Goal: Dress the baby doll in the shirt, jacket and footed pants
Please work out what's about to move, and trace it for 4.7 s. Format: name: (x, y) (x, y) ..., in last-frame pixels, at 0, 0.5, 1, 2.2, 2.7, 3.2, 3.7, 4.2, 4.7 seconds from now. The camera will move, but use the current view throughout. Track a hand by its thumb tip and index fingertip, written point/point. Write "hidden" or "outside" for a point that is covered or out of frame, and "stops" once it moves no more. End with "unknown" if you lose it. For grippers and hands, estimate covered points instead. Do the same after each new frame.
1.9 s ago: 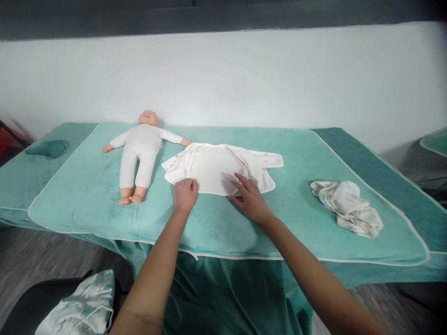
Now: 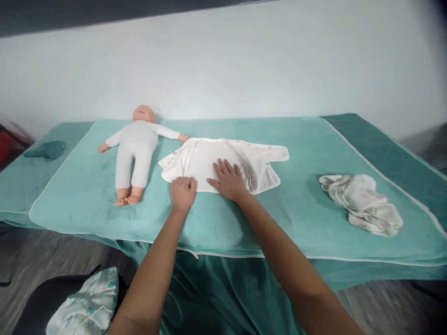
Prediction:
baby doll with white cloth body: (138, 144) (138, 144) (138, 144) (218, 157) (223, 160) (222, 164) (224, 161) (223, 160) (228, 161)
left hand: (191, 178)/(192, 188) (191, 178)/(192, 188) (133, 165)/(126, 156) (207, 166)/(204, 149) (210, 162)/(208, 154) (197, 153)/(199, 155) (181, 148)/(181, 146) (192, 146)/(195, 148) (187, 145)/(185, 145)
right hand: (208, 179)/(214, 164) (215, 178)/(220, 166) (157, 148)/(163, 136) unknown

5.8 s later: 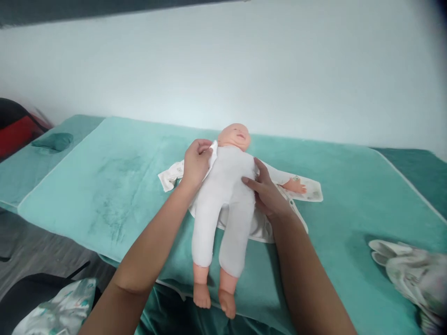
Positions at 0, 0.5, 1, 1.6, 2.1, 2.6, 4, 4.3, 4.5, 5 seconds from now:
baby doll with white cloth body: (229, 186) (230, 187) (230, 188) (229, 190) (228, 190) (228, 190) (212, 186) (210, 187) (202, 182) (218, 189)
white patterned baby jacket: (234, 194) (232, 184) (233, 186) (224, 185) (223, 185) (226, 187) (247, 197) (246, 198) (249, 192) (268, 195)
left hand: (211, 151)/(212, 146) (253, 173)/(270, 169) (214, 213)/(210, 204) (169, 179)/(166, 165) (156, 180)/(161, 167) (200, 216)/(198, 222) (253, 154)/(267, 148) (250, 159)/(261, 156) (237, 165)/(248, 159) (270, 171)/(275, 165)

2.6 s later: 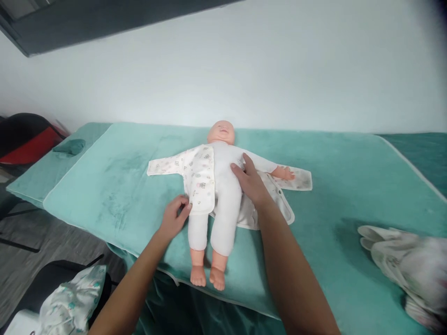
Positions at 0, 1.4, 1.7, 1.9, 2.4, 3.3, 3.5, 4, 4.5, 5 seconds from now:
baby doll with white cloth body: (218, 182) (206, 179) (204, 180) (197, 177) (211, 182) (206, 181) stops
white patterned baby jacket: (217, 180) (237, 188) (236, 189) (236, 183) (244, 182) (212, 173) (213, 171) (212, 174) (207, 177) (201, 180)
left hand: (190, 204)/(189, 210) (239, 147)/(253, 141) (236, 152)/(247, 148) (226, 159)/(237, 152) (255, 161)/(260, 156) (209, 147)/(206, 151) (216, 137)/(215, 143) (194, 204)/(194, 194) (191, 205)/(192, 198) (166, 194)/(173, 193)
right hand: (231, 163)/(244, 154) (280, 167)/(284, 168) (265, 169)/(265, 171) (291, 156)/(283, 162) (269, 169)/(267, 156) (227, 209)/(212, 194) (229, 210)/(213, 195) (239, 174)/(236, 171) (232, 216)/(238, 201) (229, 217)/(229, 214)

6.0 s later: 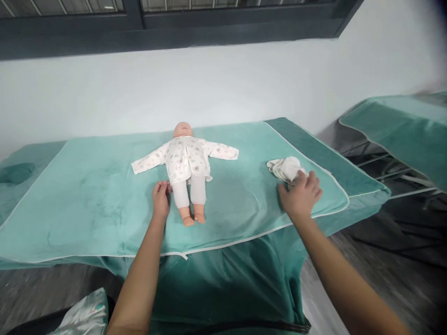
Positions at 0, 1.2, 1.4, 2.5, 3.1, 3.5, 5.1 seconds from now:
white patterned baby pants: (290, 171) (219, 160) (220, 160) (182, 186) (171, 196) (171, 242) (179, 215)
left hand: (166, 182)/(168, 187) (177, 171)/(170, 162) (170, 170)/(169, 165) (156, 185)/(162, 180) (146, 170)/(151, 171) unknown
right hand: (277, 185)/(294, 173) (210, 161)/(208, 154) (212, 161)/(210, 152) (176, 203)/(168, 187) (156, 178)/(161, 167) (165, 158)/(182, 162) (181, 205)/(176, 201)

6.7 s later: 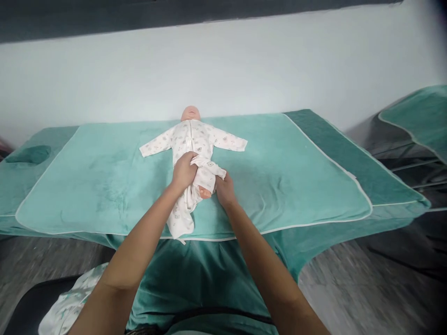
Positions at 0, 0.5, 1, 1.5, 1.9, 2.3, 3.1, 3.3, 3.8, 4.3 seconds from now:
white patterned baby pants: (193, 191) (187, 193) (185, 193) (185, 195) (191, 193) (187, 192) (189, 197) (188, 204) (187, 203) (185, 193)
left hand: (196, 164)/(200, 159) (183, 167)/(181, 171) (188, 170)/(188, 162) (186, 164)/(186, 164) (192, 179)/(194, 174) (184, 165)/(187, 167) (179, 186)/(178, 185) (176, 199)/(176, 198) (176, 200)/(176, 196) (173, 174)/(173, 176)
right hand: (214, 175)/(213, 172) (214, 178)/(211, 166) (196, 167)/(197, 165) (185, 181)/(183, 177) (192, 174)/(190, 170) (187, 184)/(187, 180) (183, 183)/(187, 181) (185, 188)/(187, 186) stops

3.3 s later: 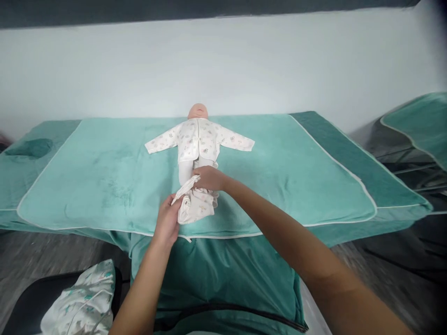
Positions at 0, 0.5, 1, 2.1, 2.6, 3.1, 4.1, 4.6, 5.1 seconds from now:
white patterned baby pants: (195, 201) (194, 200) (192, 190) (191, 187) (192, 193) (193, 190) (198, 185) stops
left hand: (186, 196)/(184, 195) (185, 197)/(184, 193) (182, 171)/(180, 172) (179, 171)/(177, 169) (176, 184)/(173, 186) (177, 183)/(178, 191) (175, 172)/(176, 173) (195, 162)/(195, 154) (156, 156)/(158, 158)
right hand: (193, 185)/(195, 183) (191, 185)/(196, 185) (194, 188)/(193, 184) (191, 183)/(191, 179) (191, 195)/(187, 182) (189, 188)/(190, 183) (201, 160)/(202, 162) (204, 158)/(204, 157) (243, 145)/(242, 152)

